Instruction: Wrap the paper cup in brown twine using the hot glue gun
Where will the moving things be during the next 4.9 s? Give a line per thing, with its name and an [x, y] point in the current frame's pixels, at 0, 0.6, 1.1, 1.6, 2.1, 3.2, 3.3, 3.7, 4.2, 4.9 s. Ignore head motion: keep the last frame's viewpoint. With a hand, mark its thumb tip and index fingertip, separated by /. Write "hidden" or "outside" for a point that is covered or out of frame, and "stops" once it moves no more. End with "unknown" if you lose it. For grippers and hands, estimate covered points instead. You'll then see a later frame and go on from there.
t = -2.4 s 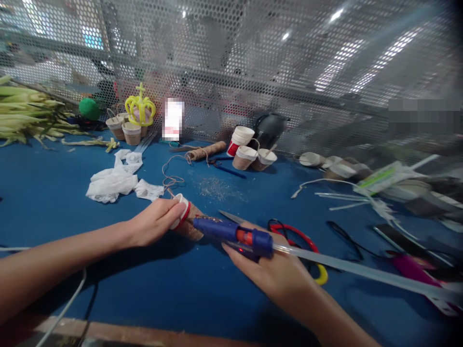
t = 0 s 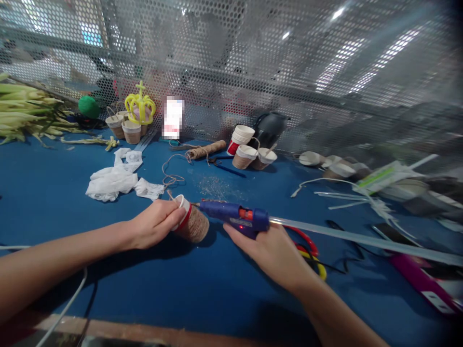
twine-wrapped red and white paper cup: [192, 222] [190, 222] [194, 224] [193, 225] [198, 241] [200, 239] [200, 239] [198, 231] [193, 208] [192, 208]
blue hot glue gun: [237, 217] [239, 175] [233, 183] stops
brown twine strand: [171, 179] [171, 179] [171, 179] [182, 178] [185, 185] [183, 186] [183, 186] [182, 186] [179, 182] [179, 182]
left hand: [184, 209]/[180, 226] [186, 210]/[177, 228] [190, 217]/[180, 234] [189, 205]/[187, 223] [196, 215]/[196, 235] [190, 217]/[184, 238] [189, 217]/[183, 239] [189, 207]/[188, 228] [196, 225]/[199, 207] [188, 202]/[191, 199]
right hand: [231, 229]/[221, 227] [235, 176]/[239, 189] [193, 178]/[201, 189] [194, 188]/[200, 195] [200, 190]/[206, 199] [195, 196]/[203, 205] [196, 196]/[203, 206] [200, 190]/[200, 202] [200, 212]/[199, 198] [197, 224]/[198, 197]

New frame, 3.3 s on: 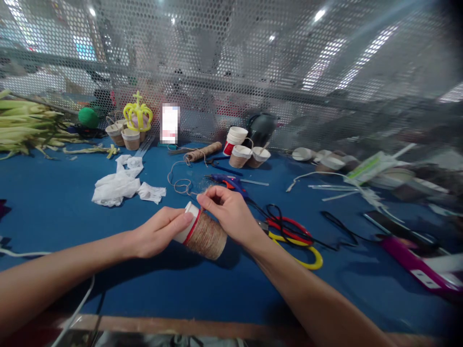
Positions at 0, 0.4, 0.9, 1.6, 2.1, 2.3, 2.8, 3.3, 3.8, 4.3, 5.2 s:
twine-wrapped red and white paper cup: [203, 234] [201, 228] [195, 207] [194, 207] [187, 215] stops
blue hot glue gun: [231, 183] [231, 183] [231, 183] [231, 183] [231, 183] [231, 183] [231, 175] [240, 205] [229, 225] [228, 225] [227, 230]
left hand: [192, 215]/[188, 236] [191, 206]/[191, 226] [199, 222]/[200, 206] [190, 202]/[193, 199] [186, 193]/[183, 206] [186, 195]/[185, 207] [187, 200]/[187, 217] [186, 194]/[185, 211] stops
right hand: [197, 196]/[204, 205] [200, 190]/[201, 201] [202, 211]/[199, 198] [200, 222]/[199, 197] [191, 233]/[193, 207] [226, 183]/[229, 182] [232, 184]/[233, 178] [226, 221]/[230, 228] [220, 234]/[221, 235] [220, 235]/[220, 236] [221, 236]/[225, 242]

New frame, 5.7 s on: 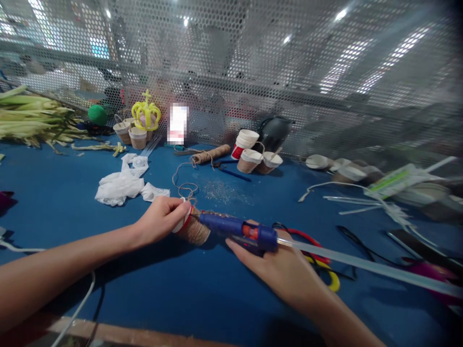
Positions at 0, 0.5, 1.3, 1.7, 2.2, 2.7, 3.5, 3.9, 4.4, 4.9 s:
blue hot glue gun: [243, 233] [243, 233] [246, 227] [246, 229] [248, 229] [248, 231] [243, 240] [238, 245] [242, 241] [245, 229]
left hand: [191, 204]/[189, 222] [191, 205]/[191, 223] [189, 208]/[178, 226] [189, 209]/[177, 226] [189, 209]/[177, 228] [189, 209]/[178, 227] [191, 204]/[188, 224] [191, 202]/[188, 221] [191, 203]/[191, 221] [190, 207]/[186, 224]
right hand: [231, 234]/[228, 239] [235, 234]/[229, 239] [236, 232]/[231, 236] [235, 236]/[231, 237] [237, 238]/[229, 241] [240, 243]/[230, 241] [234, 241]/[236, 254] [231, 247]/[234, 256] [231, 245]/[236, 254] [239, 236]/[226, 240]

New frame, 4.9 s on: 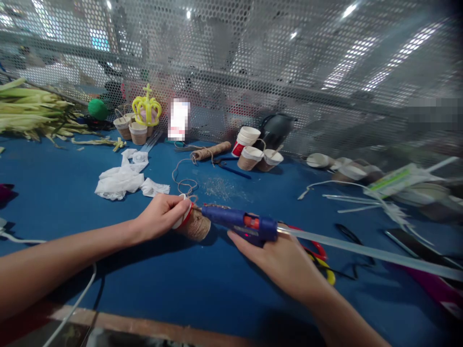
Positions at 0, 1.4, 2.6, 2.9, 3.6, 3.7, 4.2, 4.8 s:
twine-wrapped red and white paper cup: [192, 222] [192, 219] [199, 242] [198, 246] [192, 238] [192, 238] [195, 241] [199, 241]
blue hot glue gun: [244, 225] [241, 181] [241, 185] stops
brown twine strand: [185, 184] [185, 184] [189, 191] [190, 192] [197, 199] stops
left hand: [190, 202]/[185, 219] [187, 202]/[180, 220] [196, 213]/[186, 232] [198, 218]/[189, 237] [197, 206]/[190, 226] [197, 205]/[190, 225] [199, 211]/[188, 224] [198, 210]/[183, 226]
right hand: [238, 231]/[224, 234] [240, 179]/[240, 181] [207, 212]/[202, 212] [205, 216]/[203, 220] [216, 212]/[213, 216] [216, 212]/[214, 217] [217, 214]/[214, 219] [215, 211]/[214, 214]

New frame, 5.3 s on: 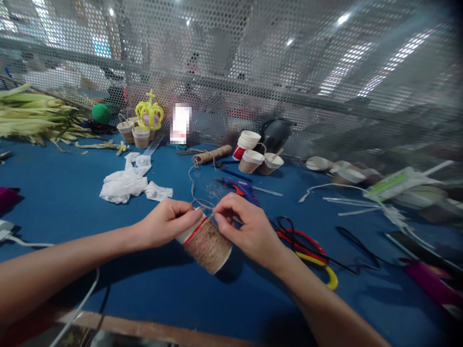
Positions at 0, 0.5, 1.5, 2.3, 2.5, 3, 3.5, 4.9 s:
twine-wrapped red and white paper cup: [206, 243] [208, 243] [196, 218] [202, 205] [202, 205] [197, 220] [194, 226] [196, 227]
brown twine strand: [200, 202] [200, 201] [194, 193] stops
left hand: [202, 213]/[185, 230] [199, 216]/[181, 232] [192, 192]/[188, 208] [195, 216]/[204, 202] [195, 216]/[204, 201] [195, 195]/[199, 205] [195, 206]/[197, 214] [197, 216]/[196, 225]
right hand: [218, 215]/[216, 219] [217, 215]/[213, 219] [215, 208]/[213, 198] [211, 209]/[208, 196] [211, 210]/[209, 196] [209, 235]/[206, 212] [213, 239]/[203, 223] [240, 189]/[241, 190]

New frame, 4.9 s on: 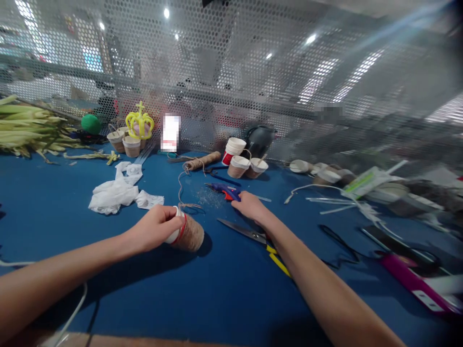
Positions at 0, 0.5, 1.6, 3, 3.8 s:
blue hot glue gun: [229, 193] [257, 196] [225, 248] [225, 252] [231, 246]
left hand: [187, 221]/[186, 231] [181, 215]/[181, 226] [182, 211]/[182, 221] [184, 212]/[183, 223] [185, 216]/[191, 228]
right hand: [229, 193]/[230, 194] [240, 203]/[239, 207] [216, 254]/[226, 263] [220, 257]/[226, 266] [221, 255]/[231, 263]

